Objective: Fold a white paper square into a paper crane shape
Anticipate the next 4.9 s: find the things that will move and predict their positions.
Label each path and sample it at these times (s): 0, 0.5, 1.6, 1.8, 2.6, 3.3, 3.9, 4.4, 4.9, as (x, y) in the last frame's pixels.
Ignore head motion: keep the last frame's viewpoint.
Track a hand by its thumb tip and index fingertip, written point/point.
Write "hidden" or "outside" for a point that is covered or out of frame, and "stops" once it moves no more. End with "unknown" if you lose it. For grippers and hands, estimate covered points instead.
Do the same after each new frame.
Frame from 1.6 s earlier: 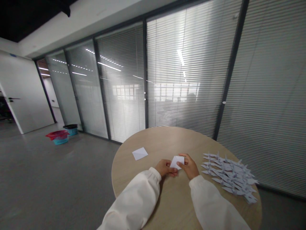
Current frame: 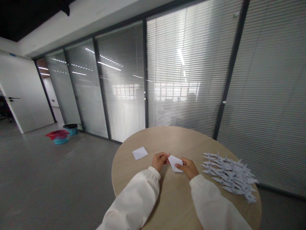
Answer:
left hand: (170, 154)/(169, 159) (168, 152)/(168, 159) (173, 157)/(171, 161) (173, 157)/(171, 161) (175, 160)/(173, 163) (177, 164)/(176, 167) (178, 163)/(178, 169) (178, 163)/(177, 170) (179, 169)/(176, 165)
right hand: (175, 165)/(175, 162) (174, 167)/(175, 164) (175, 166)/(176, 163) (175, 166)/(177, 161) (176, 164)/(179, 161) (178, 160)/(178, 162) (180, 158)/(178, 161) (181, 157)/(179, 160) (182, 157)/(180, 159)

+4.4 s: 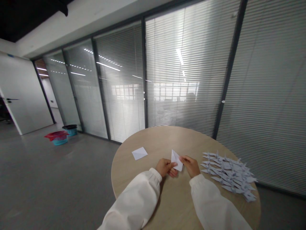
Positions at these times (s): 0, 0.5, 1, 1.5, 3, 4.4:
left hand: (177, 163)/(176, 170) (179, 169)/(176, 165) (177, 165)/(173, 153) (175, 163)/(172, 149) (175, 161)/(177, 162) (168, 153)/(171, 159)

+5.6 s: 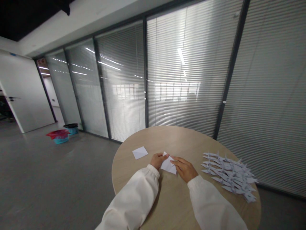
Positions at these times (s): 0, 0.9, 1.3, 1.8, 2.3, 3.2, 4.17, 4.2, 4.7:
partly folded white origami paper: (168, 165) (172, 168) (172, 168) (172, 169) (172, 169) (172, 171) (171, 169) stops
left hand: (169, 155)/(169, 158) (174, 158)/(172, 159) (174, 158)/(173, 159) (174, 157)/(173, 160) (172, 156)/(172, 160) (175, 160)/(171, 162) (174, 158)/(170, 160) stops
right hand: (178, 166)/(170, 162) (174, 164)/(173, 167) (174, 164)/(173, 166) (174, 165)/(173, 166) (174, 165)/(173, 166) (173, 166)/(173, 168) (175, 164)/(173, 168) stops

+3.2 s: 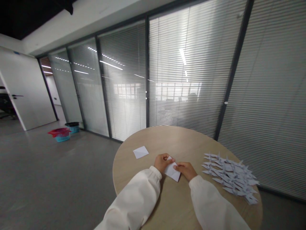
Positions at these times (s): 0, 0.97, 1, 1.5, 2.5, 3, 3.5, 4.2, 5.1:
partly folded white origami paper: (173, 171) (172, 169) (172, 169) (172, 167) (171, 168) (171, 167) (171, 167) (178, 165) (171, 157)
left hand: (176, 160)/(172, 162) (175, 158)/(171, 160) (175, 158)/(171, 160) (174, 157)/(170, 159) (174, 158)/(171, 158) (171, 155)/(169, 157) stops
right hand: (174, 166)/(173, 169) (176, 164)/(174, 168) (176, 164)/(174, 168) (176, 164)/(175, 166) (176, 163)/(175, 167) (176, 163)/(175, 167) (176, 164)/(175, 166) (182, 158)/(182, 161) (177, 165)/(173, 161)

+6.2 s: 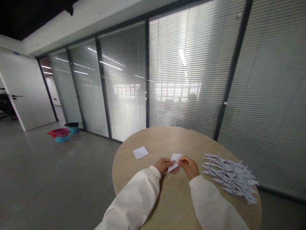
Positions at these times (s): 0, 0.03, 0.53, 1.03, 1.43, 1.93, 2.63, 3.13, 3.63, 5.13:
partly folded white origami paper: (175, 161) (175, 161) (175, 162) (176, 162) (177, 162) (179, 161) (180, 160) (181, 158) (182, 157) (182, 155)
left hand: (175, 162)/(178, 166) (175, 162)/(178, 166) (177, 165)/(178, 169) (177, 165)/(178, 170) (178, 169)/(179, 172) (177, 168)/(180, 172) (177, 166)/(180, 171) (179, 169)/(178, 171) (180, 170)/(178, 171) (178, 168)/(176, 168)
right hand: (178, 161)/(179, 162) (178, 161)/(179, 162) (178, 162)/(179, 162) (177, 162)/(181, 154) (179, 162)/(182, 153) (179, 161)/(182, 153) (179, 161)/(180, 157) (181, 158)/(183, 156) stops

